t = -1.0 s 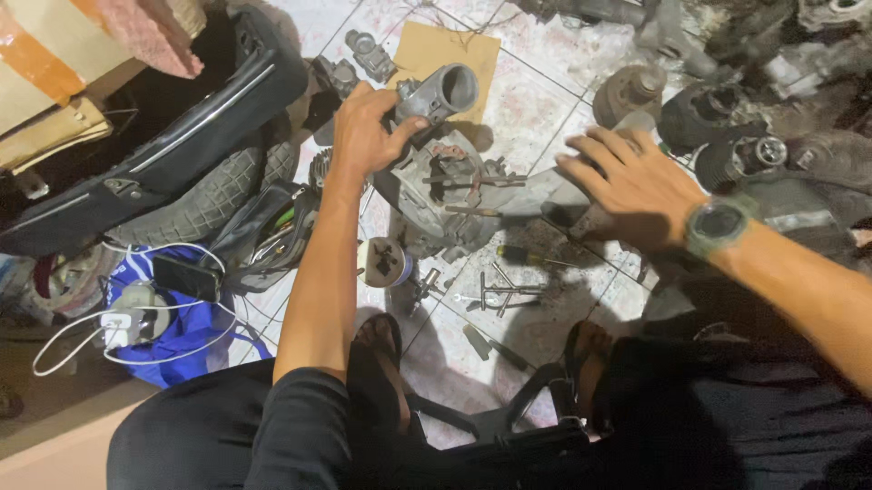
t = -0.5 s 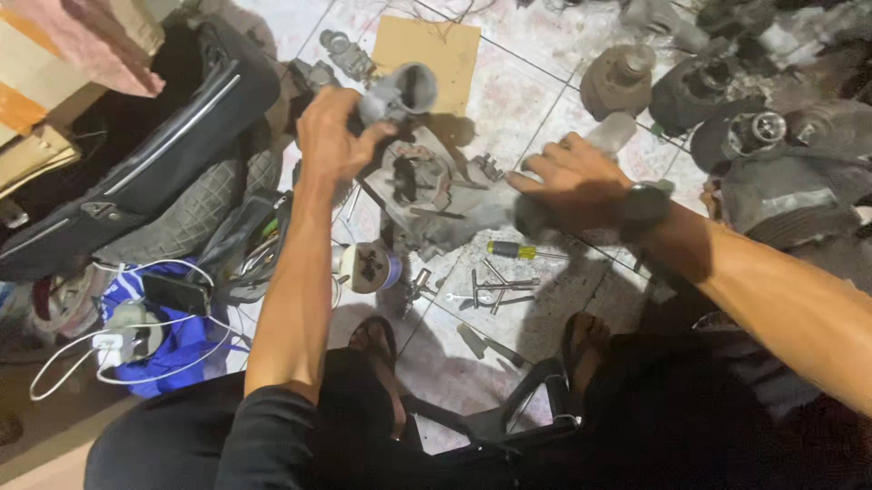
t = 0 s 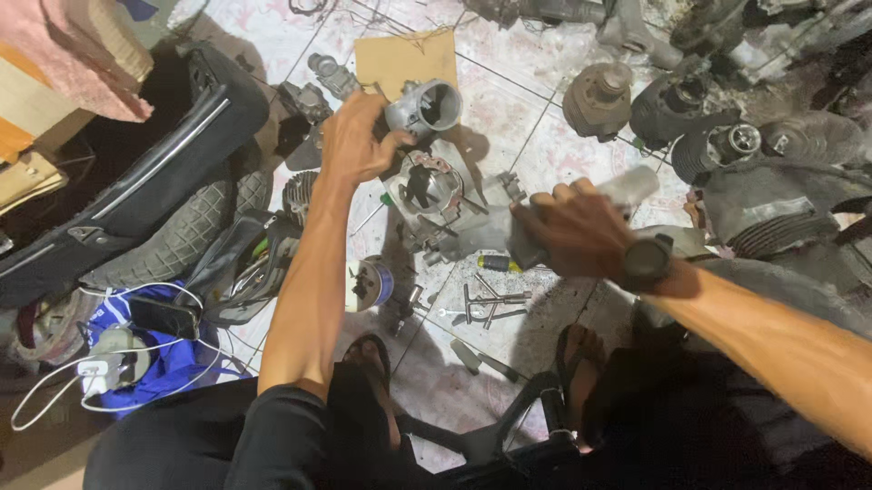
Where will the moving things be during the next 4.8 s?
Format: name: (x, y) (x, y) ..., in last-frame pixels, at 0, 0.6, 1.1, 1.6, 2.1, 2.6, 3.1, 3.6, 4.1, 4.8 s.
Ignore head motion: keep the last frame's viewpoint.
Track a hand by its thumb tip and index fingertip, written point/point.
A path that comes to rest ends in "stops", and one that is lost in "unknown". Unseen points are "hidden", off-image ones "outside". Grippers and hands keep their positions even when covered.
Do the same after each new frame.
grey metal engine crankcase: (456, 211) (447, 224) (436, 226) (449, 232) (459, 229) (453, 219) (458, 220) (450, 219) (447, 216) (447, 195)
left hand: (415, 135)/(390, 113) (410, 158)/(389, 129) (378, 149)/(351, 116) (447, 252)/(383, 171) (424, 212)/(393, 173) (437, 240)/(373, 172) (428, 222)/(397, 176) (428, 213)/(382, 179) (401, 243)/(361, 182) (324, 122)/(329, 136)
right hand: (539, 250)/(520, 215) (526, 277)/(498, 234) (511, 266)/(483, 236) (526, 249)/(505, 237) (516, 245)/(500, 239) (528, 259)/(505, 236) (526, 270)/(509, 237) (524, 253)/(493, 230) (518, 263)/(493, 227) (523, 273)/(501, 229)

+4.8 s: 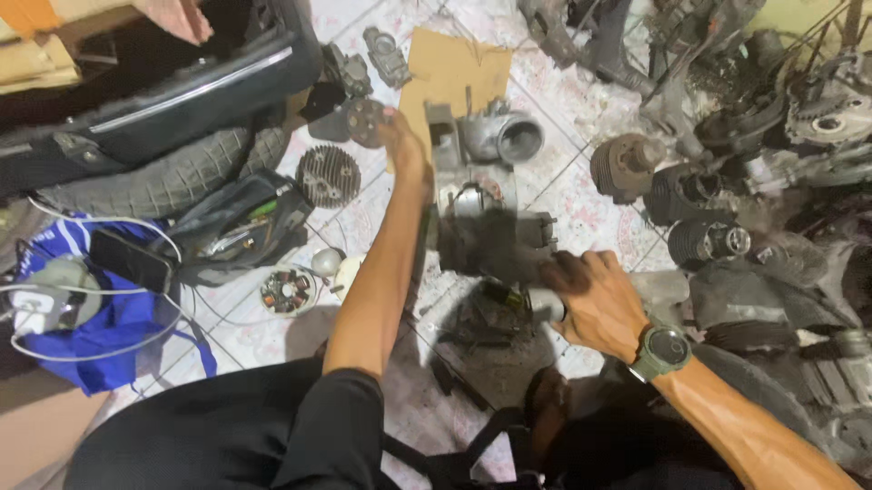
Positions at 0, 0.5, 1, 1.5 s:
left hand: (385, 107)/(376, 121) (396, 114)/(399, 94) (424, 122)/(434, 110) (436, 125)/(441, 110)
right hand: (553, 321)/(546, 274) (556, 303)/(548, 260) (548, 318)/(551, 258) (561, 316)/(559, 273)

